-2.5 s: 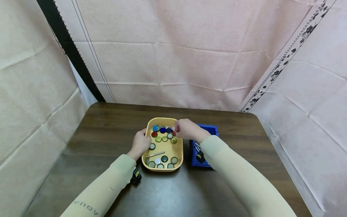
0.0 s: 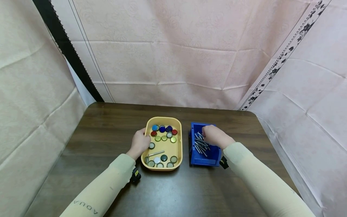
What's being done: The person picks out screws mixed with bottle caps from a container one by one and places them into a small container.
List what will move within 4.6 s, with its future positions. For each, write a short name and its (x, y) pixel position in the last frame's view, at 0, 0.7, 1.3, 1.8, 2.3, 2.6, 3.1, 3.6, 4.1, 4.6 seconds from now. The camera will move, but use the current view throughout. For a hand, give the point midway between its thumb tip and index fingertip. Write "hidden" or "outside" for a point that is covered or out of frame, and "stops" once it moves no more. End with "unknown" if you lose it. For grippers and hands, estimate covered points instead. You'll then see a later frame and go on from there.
long silver metal screw: (156, 153) (156, 153) (156, 153) (156, 153) (156, 153) (156, 153) (159, 148) (161, 145) stops
right hand: (204, 138) (196, 133) (175, 132) (159, 144) (155, 150) (156, 152) (159, 147) (159, 144) stops

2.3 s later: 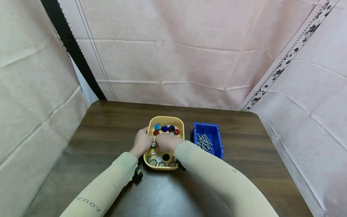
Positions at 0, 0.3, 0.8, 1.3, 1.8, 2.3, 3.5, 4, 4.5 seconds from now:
long silver metal screw: (156, 154) (156, 154) (162, 147) (164, 145) (164, 145) (164, 144) (178, 127) (199, 129) (205, 130)
right hand: (157, 149) (159, 151) (162, 147) (161, 144) (162, 143) (163, 143) (180, 132) (200, 132) (205, 133)

